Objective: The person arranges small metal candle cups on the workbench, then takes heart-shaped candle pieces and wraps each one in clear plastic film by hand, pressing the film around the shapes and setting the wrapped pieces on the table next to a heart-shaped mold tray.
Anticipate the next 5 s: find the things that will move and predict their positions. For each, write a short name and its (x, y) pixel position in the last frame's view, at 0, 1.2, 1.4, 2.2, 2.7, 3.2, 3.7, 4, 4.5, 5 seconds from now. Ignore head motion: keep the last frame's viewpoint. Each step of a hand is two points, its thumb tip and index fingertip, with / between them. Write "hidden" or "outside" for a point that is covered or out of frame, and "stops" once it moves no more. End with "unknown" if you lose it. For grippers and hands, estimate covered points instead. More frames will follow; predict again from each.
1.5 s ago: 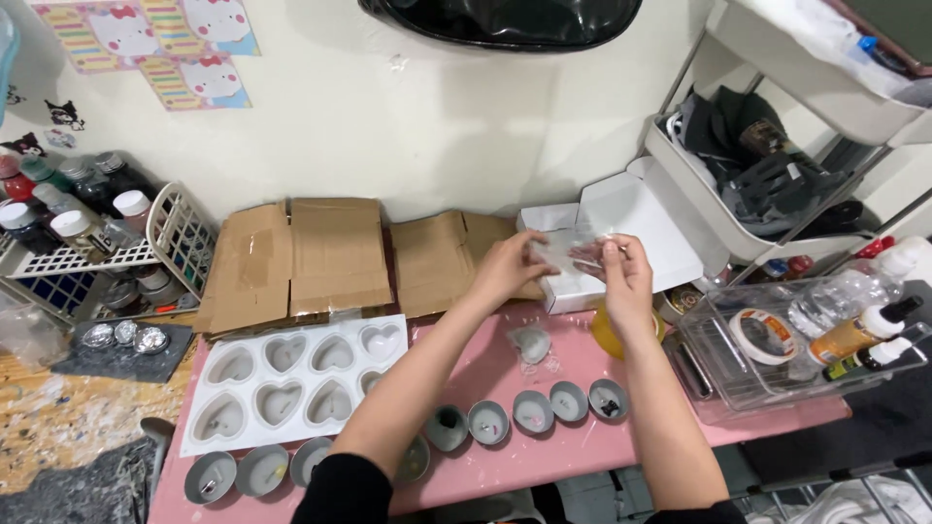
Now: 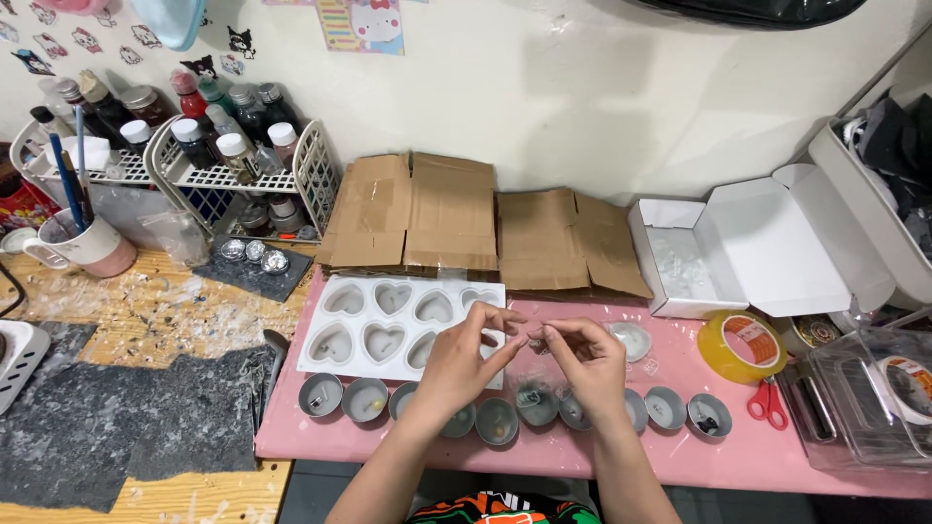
clear plastic bag: (530, 335) (582, 334) (577, 354) stops
left hand: (521, 339)/(497, 323) (470, 347)/(468, 328) (470, 364)/(470, 334) (477, 373)/(474, 319) (476, 372)/(470, 315) (472, 367)/(476, 323) (465, 355)/(483, 330) (473, 350)/(478, 332) (483, 343)/(484, 338) (471, 331)/(472, 324)
right hand: (550, 334)/(547, 324) (588, 333)/(614, 289) (549, 331)/(558, 310) (496, 336)/(503, 337) (497, 332)/(502, 334) (497, 329)/(501, 324) (500, 323)/(502, 315) (496, 326)/(500, 316) (494, 378)/(502, 337) (497, 382)/(507, 342)

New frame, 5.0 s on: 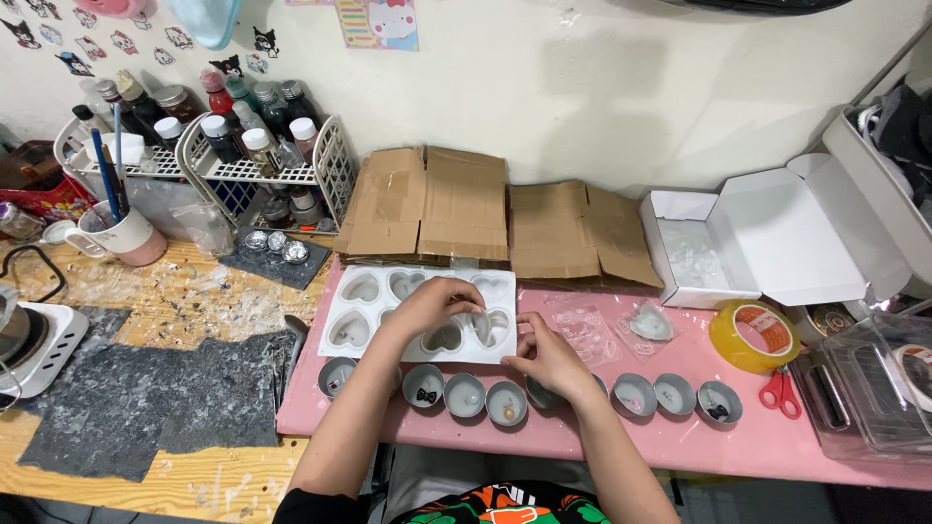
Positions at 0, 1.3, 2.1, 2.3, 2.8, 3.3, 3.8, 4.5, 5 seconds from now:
clear plastic bag: (585, 335) (585, 335) (585, 335) (585, 335) (592, 325) (593, 313) (565, 312) (551, 306) (477, 298)
heart-shaped candle: (482, 326) (538, 308) (556, 314) (578, 307) (645, 301) (649, 314) (618, 304) (602, 314) (537, 317)
left hand: (480, 313)/(481, 306) (512, 320)/(511, 314) (538, 318)/(543, 304) (545, 314)/(548, 294) (552, 313)/(551, 300) (559, 294)/(556, 285) (538, 290)/(540, 289) (515, 290)/(515, 288) (437, 294)/(439, 293)
right hand: (506, 363)/(515, 324) (538, 322)/(531, 317) (575, 311)/(561, 311) (594, 305)/(581, 303) (661, 298)/(654, 292) (656, 305)/(646, 299) (618, 299)/(617, 294) (593, 307)/(586, 288) (525, 326)/(511, 306)

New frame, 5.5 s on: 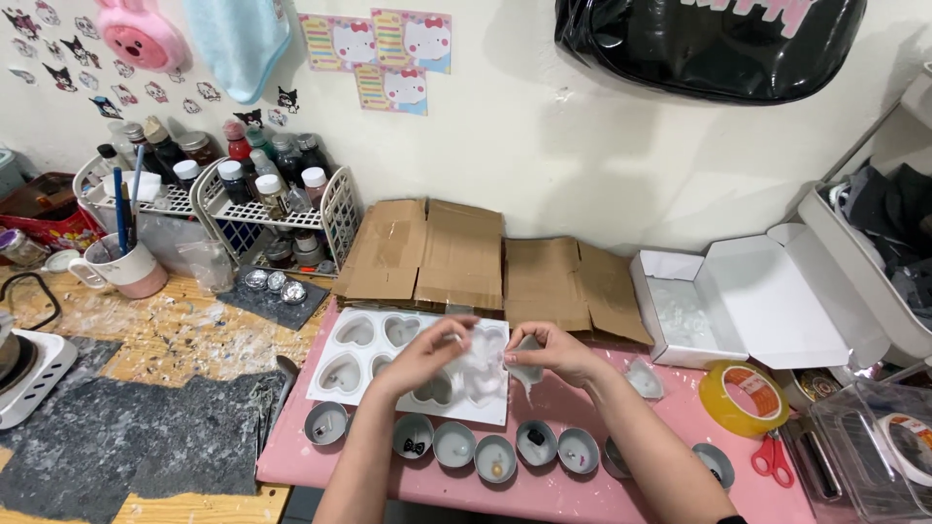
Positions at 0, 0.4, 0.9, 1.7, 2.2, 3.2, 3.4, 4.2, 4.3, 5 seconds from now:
clear plastic bag: (482, 354) (449, 340) (446, 347) (479, 367) (475, 369) (477, 342) (460, 327) (475, 322) stops
left hand: (467, 348)/(468, 348) (417, 320)/(416, 320) (403, 318)/(404, 319) (474, 348)/(482, 356) (463, 332)/(465, 340) (449, 323)/(451, 323) (431, 320)/(419, 306) (510, 373)/(495, 357) (501, 358)/(490, 360) (479, 346)/(473, 350)
right hand: (509, 358)/(510, 354) (501, 368)/(489, 362) (502, 378)/(495, 370) (506, 373)/(506, 359) (507, 364)/(509, 363) (522, 349)/(516, 325) (519, 343)/(517, 327) (510, 346)/(512, 330) (509, 346)/(512, 330) (523, 378)/(519, 357)

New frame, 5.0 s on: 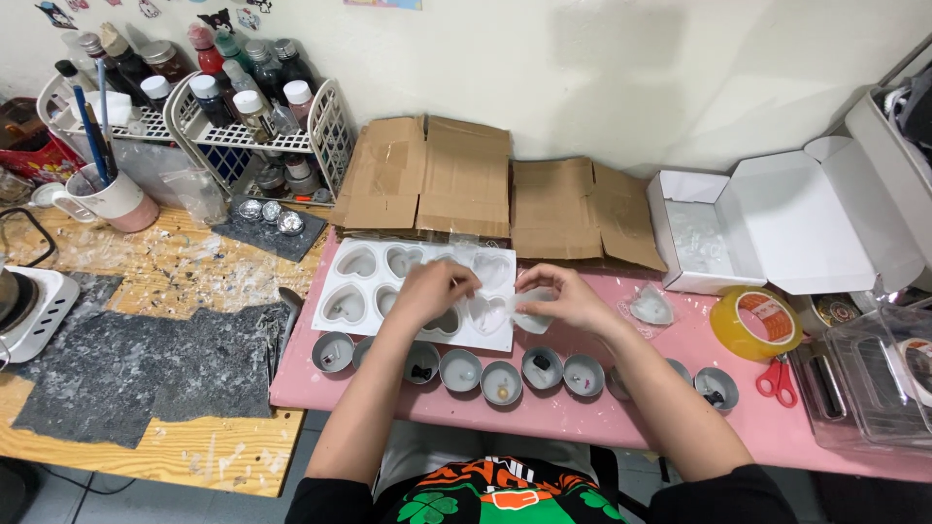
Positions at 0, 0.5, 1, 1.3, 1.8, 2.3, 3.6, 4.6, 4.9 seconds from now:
clear plastic bag: (469, 253) (472, 221) stops
heart-shaped candle: (534, 309) (547, 296) (551, 287) (523, 292) (515, 288) (520, 291) (480, 294) (472, 294) (467, 290)
left hand: (476, 281)/(469, 284) (479, 325)/(483, 310) (488, 306)/(494, 302) (517, 297)/(505, 296) (500, 284)/(507, 286) (506, 284)/(509, 294) (464, 281)/(470, 293) (457, 282)/(461, 292) (452, 280)/(456, 289)
right hand: (522, 312)/(518, 290) (537, 294)/(537, 277) (553, 280)/(555, 266) (534, 286)/(533, 274) (530, 283)/(526, 270) (519, 309)/(517, 295) (530, 330)/(533, 323) (537, 324)/(541, 316) (527, 311)/(526, 302)

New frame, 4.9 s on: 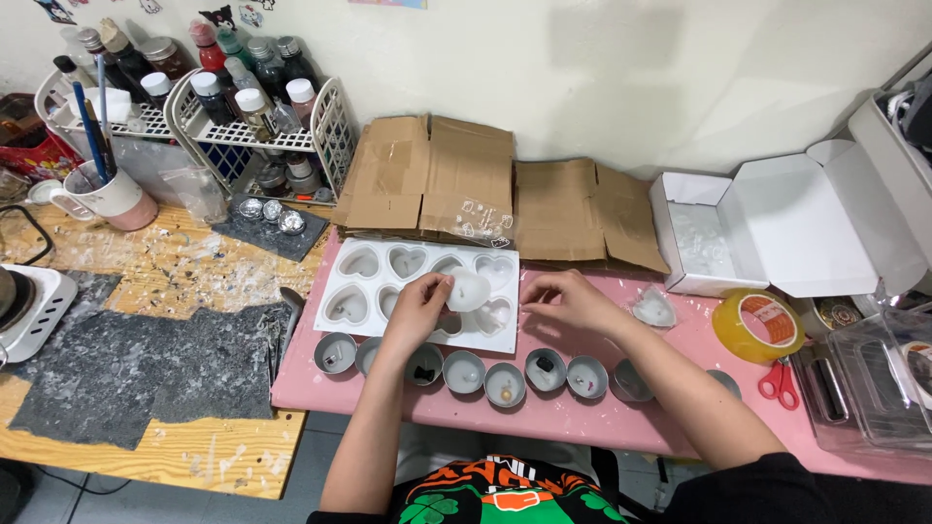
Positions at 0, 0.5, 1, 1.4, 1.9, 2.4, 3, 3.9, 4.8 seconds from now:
clear plastic bag: (476, 223) (476, 223) (476, 223) (476, 223) (475, 222) (501, 252) (513, 244) (555, 262) (556, 308)
flattened brown cardboard box: (427, 176) (427, 176) (427, 176) (427, 176) (427, 176) (427, 176) (447, 178) (428, 171) (428, 171)
left hand: (451, 280)/(455, 289) (452, 281)/(455, 290) (446, 279)/(450, 288) (447, 276)/(449, 285) (450, 278)/(444, 273) (481, 281)/(465, 258) (459, 223)/(474, 230) (505, 249)/(517, 249) (537, 316)/(543, 303)
right hand: (527, 311)/(526, 302) (535, 327)/(538, 321) (538, 318)/(537, 311) (500, 317)/(492, 305) (516, 248)/(513, 250) (513, 269)/(514, 269) (520, 270)/(516, 271) (549, 320)/(545, 298) (595, 305)/(558, 308)

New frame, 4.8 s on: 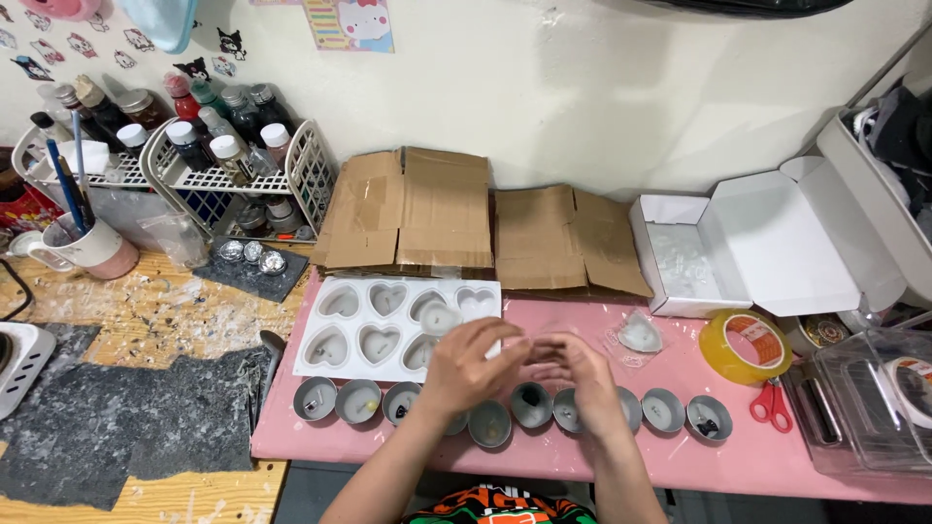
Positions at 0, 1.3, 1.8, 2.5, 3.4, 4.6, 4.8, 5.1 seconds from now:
clear plastic bag: (527, 351) (503, 310) (495, 304) (461, 302) (534, 327) (542, 335) (539, 335) (530, 321)
heart-shaped candle: (440, 317) hidden hidden hidden (567, 298) (546, 299) (540, 302) (546, 293)
left hand: (517, 353)/(520, 340) (494, 344)/(493, 335) (497, 329)/(484, 315) (462, 318)/(453, 309) (533, 325)/(531, 315) (527, 325)/(533, 320) (524, 324)/(530, 320) (522, 300)/(513, 272)
right hand: (577, 337)/(541, 341) (500, 310)/(489, 298) (504, 297)/(493, 283) (457, 327)/(463, 296) (588, 288)/(586, 269) (561, 288)/(560, 280) (553, 292)/(552, 282) (565, 288)/(567, 276)

